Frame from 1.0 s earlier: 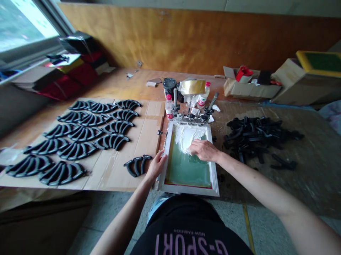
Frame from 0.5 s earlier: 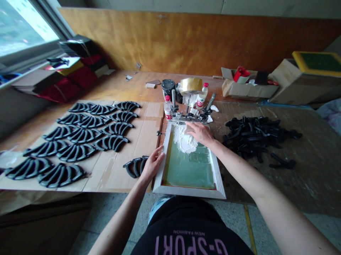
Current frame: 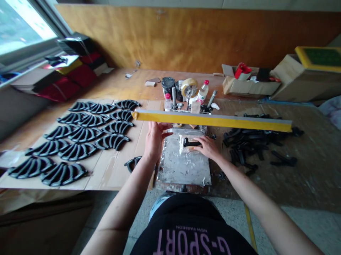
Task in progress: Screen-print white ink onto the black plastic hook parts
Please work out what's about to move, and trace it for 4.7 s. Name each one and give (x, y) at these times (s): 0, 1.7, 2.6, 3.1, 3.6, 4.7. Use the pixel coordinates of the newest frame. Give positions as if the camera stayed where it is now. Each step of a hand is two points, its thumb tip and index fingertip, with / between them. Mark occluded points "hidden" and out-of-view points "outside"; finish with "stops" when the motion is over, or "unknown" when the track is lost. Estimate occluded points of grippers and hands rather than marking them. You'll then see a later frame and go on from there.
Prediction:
screen printing frame with green mesh: (200, 122) (190, 156) (190, 156) (197, 136) (222, 115) (222, 115)
small wooden squeegee: (196, 108) (196, 108) (191, 145) (195, 109) stops
nested bunch of black hooks: (133, 164) (133, 164) (133, 164) (133, 164) (133, 164) (117, 166)
black plastic hook: (192, 144) (123, 171) (123, 171) (123, 171) (123, 171) hidden
left hand: (155, 120)/(164, 119) (165, 154)/(164, 147) (166, 157)/(164, 151) (148, 126)/(159, 128) (166, 153)/(173, 157) (129, 172)/(124, 170)
right hand: (197, 145)/(197, 139) (210, 126)/(212, 115) (190, 147)/(187, 147) (215, 126)/(214, 124) (177, 155)/(175, 153) (140, 172)/(139, 167)

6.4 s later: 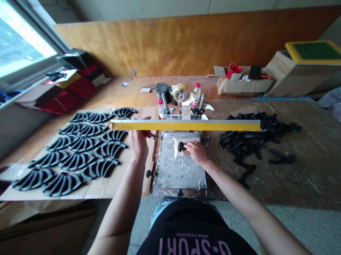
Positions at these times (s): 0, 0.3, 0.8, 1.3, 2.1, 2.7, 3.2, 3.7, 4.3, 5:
screen printing frame with green mesh: (185, 125) (186, 147) (186, 161) (186, 160) (192, 124) (182, 128) (188, 125) (184, 160) (183, 159) (181, 153)
small wooden squeegee: (186, 113) (186, 113) (184, 124) (180, 141) (182, 114) (182, 114) (182, 114) (182, 114) (176, 149) (186, 116)
black plastic hook: (184, 147) hidden hidden hidden (184, 146) (145, 155) (145, 158) stops
black plastic hook: hidden hidden hidden hidden hidden (226, 142) (190, 146) hidden hidden hidden
left hand: (135, 122)/(147, 121) (139, 133)/(151, 135) (160, 159)/(159, 152) (160, 159)/(159, 152) (141, 125)/(151, 124) (150, 155)/(148, 164) (144, 129)/(150, 133) (152, 153)/(158, 151) (161, 160)/(159, 154) (144, 143)/(153, 143)

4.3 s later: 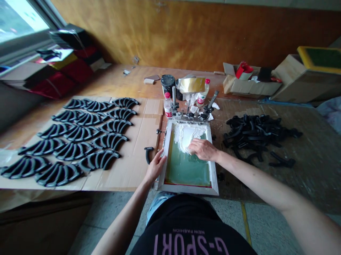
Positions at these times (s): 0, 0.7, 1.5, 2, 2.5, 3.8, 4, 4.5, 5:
screen printing frame with green mesh: (189, 157) (195, 152) (201, 124) (201, 124) (192, 158) (191, 158) (200, 139) (196, 121) (196, 121)
small wooden squeegee: (191, 147) (201, 113) (201, 113) (201, 113) (201, 113) (196, 118) (200, 112) stops
black plastic hook: hidden hidden (230, 144) (196, 143) hidden hidden hidden (172, 153) (161, 155)
left hand: (166, 157)/(164, 150) (155, 139)/(163, 140) (146, 153)/(149, 161) (146, 131)/(151, 138) (159, 146)/(164, 145) (161, 151)/(163, 146) (149, 127)/(161, 127) (172, 153)/(178, 158) unknown
right hand: (193, 148)/(191, 149) (212, 118)/(211, 113) (227, 151)/(227, 149) (202, 146)/(198, 143) unknown

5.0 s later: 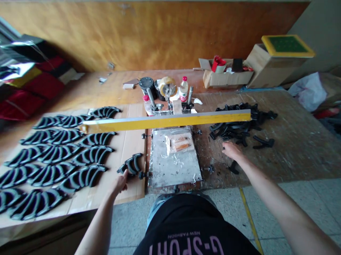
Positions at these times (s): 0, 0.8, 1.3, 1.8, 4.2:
screen printing frame with green mesh: (173, 119) (176, 150) (177, 155) (177, 156) (177, 152)
small wooden squeegee: (177, 107) (177, 107) (172, 136) (169, 147) (161, 112)
black plastic hook: (146, 160) (118, 172) stops
right hand: (224, 151)/(223, 148) (198, 131)/(195, 129) (177, 138)/(176, 139) (175, 147)/(173, 147) (200, 129)/(198, 128)

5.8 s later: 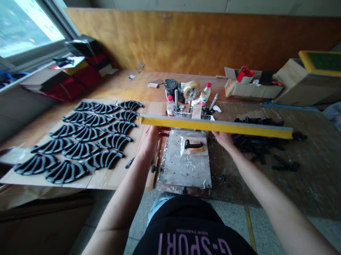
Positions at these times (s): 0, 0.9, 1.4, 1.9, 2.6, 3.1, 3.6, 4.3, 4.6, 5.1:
screen printing frame with green mesh: (205, 125) (210, 123) (210, 123) (197, 154) (191, 158) (191, 159) (208, 130) (213, 116) stops
small wooden squeegee: (197, 112) (197, 112) (197, 112) (197, 112) (192, 146) (194, 128) (199, 111) stops
black plastic hook: (193, 145) (127, 175) (125, 171) (125, 171) hidden hidden hidden hidden hidden hidden
black plastic hook: hidden (229, 147) (189, 146) hidden hidden hidden (193, 145) stops
left hand: (156, 118)/(166, 120) (129, 172)/(135, 181) (144, 141)/(148, 144) (158, 138)/(167, 140) (168, 156)/(166, 150) (167, 155)/(165, 149) (157, 119)/(165, 121) (152, 161)/(143, 161) (149, 160)/(143, 160) (145, 161)/(142, 159)
right hand: (211, 131)/(210, 127) (233, 147)/(229, 144) (191, 148)/(190, 147) (216, 133)/(215, 129) (193, 150)/(192, 151) (191, 135)/(189, 128) (214, 137)/(213, 139) (204, 149)/(203, 145) (190, 151)/(188, 148) (146, 160)/(148, 157)

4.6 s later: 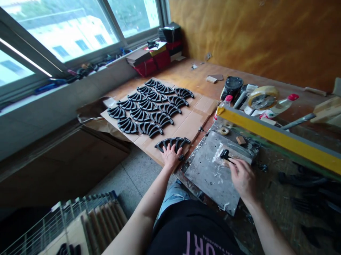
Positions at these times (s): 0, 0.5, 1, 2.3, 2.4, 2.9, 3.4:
nested bunch of black hooks: (173, 145) (172, 142) (171, 141) (202, 100) stops
left hand: (181, 149)/(175, 145) (177, 147)/(175, 144) (179, 147)/(173, 143) (206, 105)/(203, 103) (205, 105)/(202, 103) (200, 115)/(199, 111) (187, 139)/(187, 137)
right hand: (228, 164)/(226, 159) (178, 147)/(180, 145) (178, 145)/(179, 142) (175, 150)/(180, 142) (175, 151)/(180, 143) (176, 149)/(180, 141) (219, 159)/(215, 156)

